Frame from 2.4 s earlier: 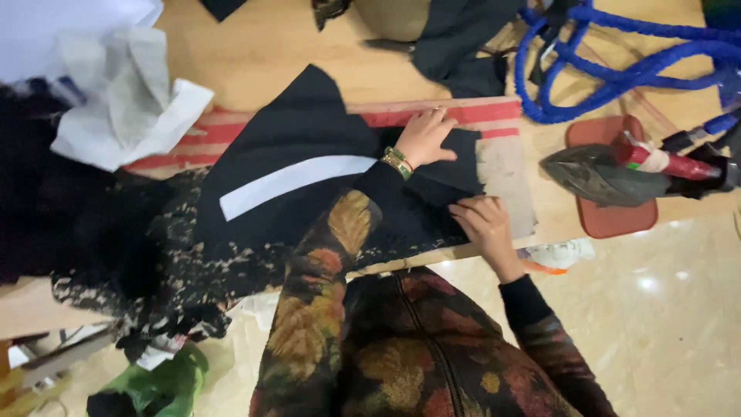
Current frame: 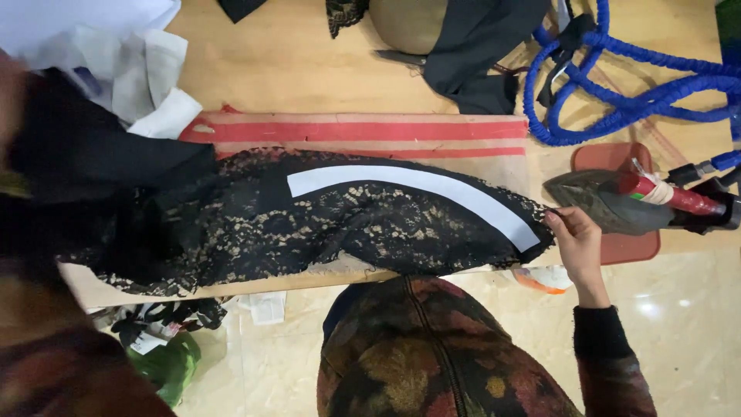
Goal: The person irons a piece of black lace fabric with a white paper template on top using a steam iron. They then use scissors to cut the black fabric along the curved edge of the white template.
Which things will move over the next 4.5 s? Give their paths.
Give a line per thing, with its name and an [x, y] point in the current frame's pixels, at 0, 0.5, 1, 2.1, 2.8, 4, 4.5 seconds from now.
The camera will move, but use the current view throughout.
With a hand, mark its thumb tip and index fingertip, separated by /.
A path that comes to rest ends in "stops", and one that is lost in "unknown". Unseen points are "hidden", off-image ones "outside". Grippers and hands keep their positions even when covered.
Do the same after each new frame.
black lace fabric with curved white template: [336, 218] [339, 213] [288, 55] [304, 197] [302, 197] stops
right hand: [548, 215]/[549, 214] [564, 185]/[567, 189] [572, 133]/[562, 143] [486, 159]/[489, 163] [483, 156]/[488, 159] [486, 159]/[490, 152] [409, 231]/[411, 191]

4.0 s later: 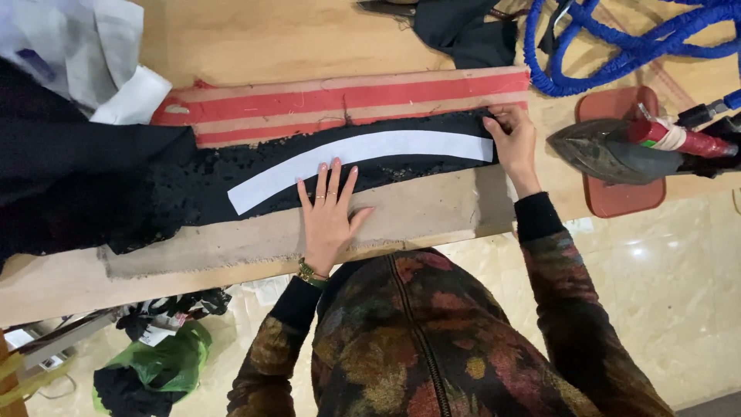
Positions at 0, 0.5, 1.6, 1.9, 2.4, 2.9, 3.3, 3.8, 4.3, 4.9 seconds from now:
left hand: [375, 207]/[358, 167] [375, 205]/[359, 166] [299, 208]/[279, 173] [247, 205]/[226, 176] [209, 180]/[186, 161] [205, 173]/[191, 161] [310, 199]/[290, 167] [396, 172]/[373, 137] [396, 156]/[373, 123] [467, 177]/[452, 140]
right hand: [488, 115]/[493, 107] [413, 200]/[412, 157] [458, 181]/[461, 142] [458, 180]/[461, 141] [458, 179]/[463, 142] [458, 178]/[464, 141] [458, 177]/[466, 140] [468, 177]/[485, 136] [475, 176]/[489, 136] [473, 78]/[482, 37]

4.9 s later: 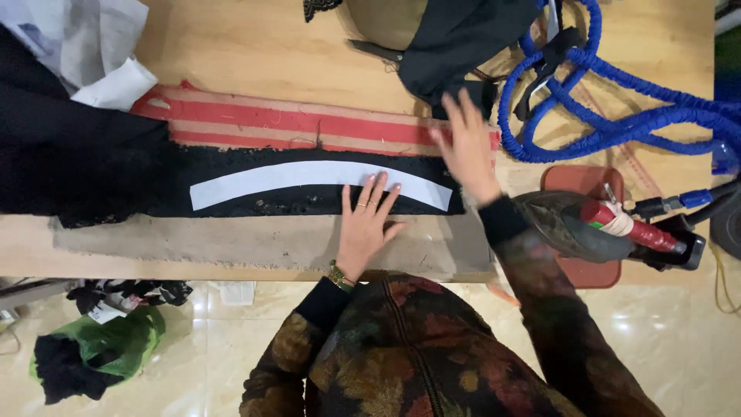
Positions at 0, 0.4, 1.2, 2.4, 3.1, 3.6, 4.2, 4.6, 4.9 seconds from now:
small black cloth scrap: [457, 56] [480, 20] [556, 47] stops
large tailor's scissors: [388, 54] [388, 54] [425, 69] [452, 306] [439, 270] [440, 266] [498, 262] [534, 250] [527, 245]
left hand: [411, 224]/[401, 185] [407, 224]/[398, 184] [413, 231]/[414, 195] [428, 213]/[440, 205] [425, 211]/[441, 205] [427, 210]/[440, 204] [433, 208]/[442, 201] [437, 232]/[440, 225] [429, 215]/[436, 228]
right hand: [434, 131]/[444, 96] [513, 26]/[522, 23] [461, 91]/[458, 68] [467, 316]/[441, 294] [447, 268]/[422, 272] [446, 259]/[424, 271] [505, 259]/[483, 283] [539, 246]/[527, 271] [533, 246]/[529, 270]

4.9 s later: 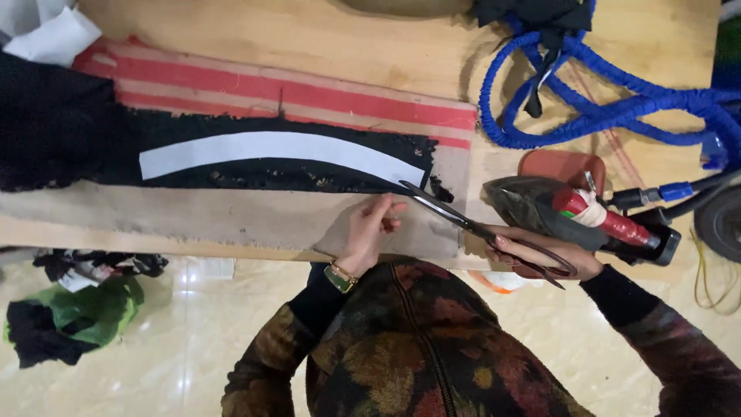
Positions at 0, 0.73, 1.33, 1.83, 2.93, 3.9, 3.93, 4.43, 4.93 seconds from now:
large tailor's scissors: [484, 232] [501, 233] [493, 228] [482, 223] [494, 220] [591, 213] [592, 212] [600, 204] [688, 250]
steam iron with red handle: [577, 217] [577, 217] [577, 217] [577, 217] [577, 217] [577, 213] [578, 211] [593, 187] [588, 188]
left hand: [388, 195]/[396, 209] [405, 202]/[406, 200] [412, 176]/[406, 169] [411, 179]/[407, 168] [414, 180]/[410, 163] [419, 175]/[418, 153] stops
right hand: [490, 233]/[486, 258] [512, 268]/[500, 225] [493, 266]/[498, 217] [487, 260]/[490, 213] [502, 259]/[505, 210] [614, 222]/[619, 216] [616, 221]/[620, 214] [618, 190]/[625, 196] [688, 228]/[716, 235]

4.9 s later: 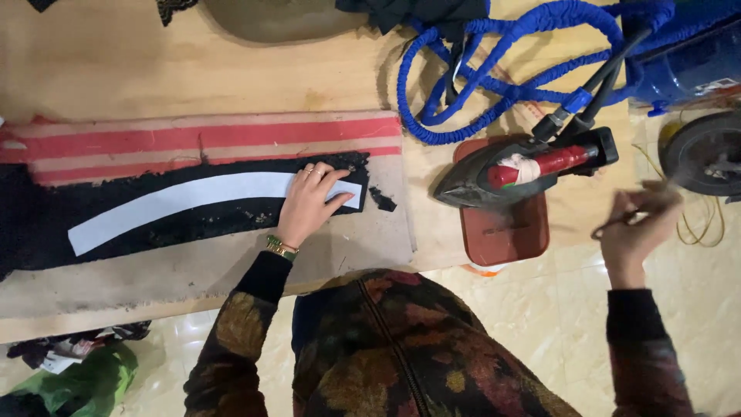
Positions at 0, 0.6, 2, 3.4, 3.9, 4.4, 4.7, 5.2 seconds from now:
large tailor's scissors: [619, 214] [594, 235] [442, 234] [446, 228] [445, 223] [432, 220] [430, 222] [427, 235]
right hand: [615, 193]/[640, 195] [580, 243]/[593, 236] [445, 257]/[448, 221] [448, 250]/[454, 216] [454, 247]/[454, 213] [442, 243]/[440, 211] [437, 245]/[436, 213] [435, 258]/[432, 223]

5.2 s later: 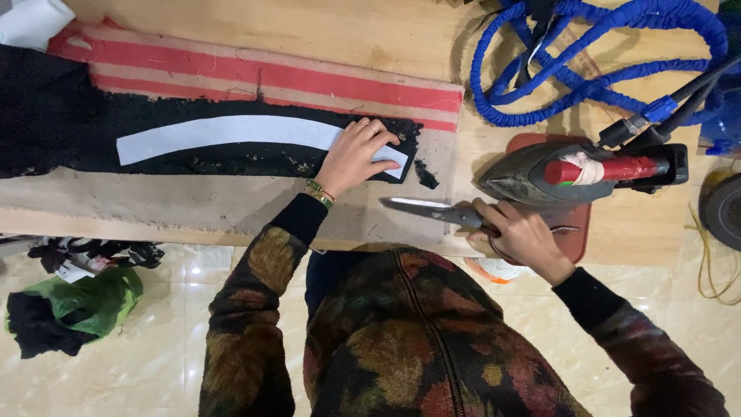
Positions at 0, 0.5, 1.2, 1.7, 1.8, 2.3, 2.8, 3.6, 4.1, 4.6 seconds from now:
large tailor's scissors: [467, 215] [505, 228] [478, 197] [468, 192] [469, 206] [556, 212] [593, 173] [603, 210] [502, 216] [495, 206]
left hand: [398, 165]/[396, 145] [390, 184]/[387, 163] [393, 191]/[382, 162] [391, 192]/[382, 162] [391, 192]/[381, 161] [392, 192]/[381, 158] [393, 191]/[382, 159] [391, 191]/[381, 159] [379, 189]/[376, 172] [383, 190]/[368, 153]
right hand: [470, 240]/[475, 204] [518, 242]/[498, 240] [485, 201]/[466, 193] [475, 195]/[464, 185] [487, 184]/[461, 193] [564, 242]/[554, 207] [610, 184]/[597, 158] [647, 200]/[610, 187] [526, 232]/[507, 207] [502, 209]/[486, 209]

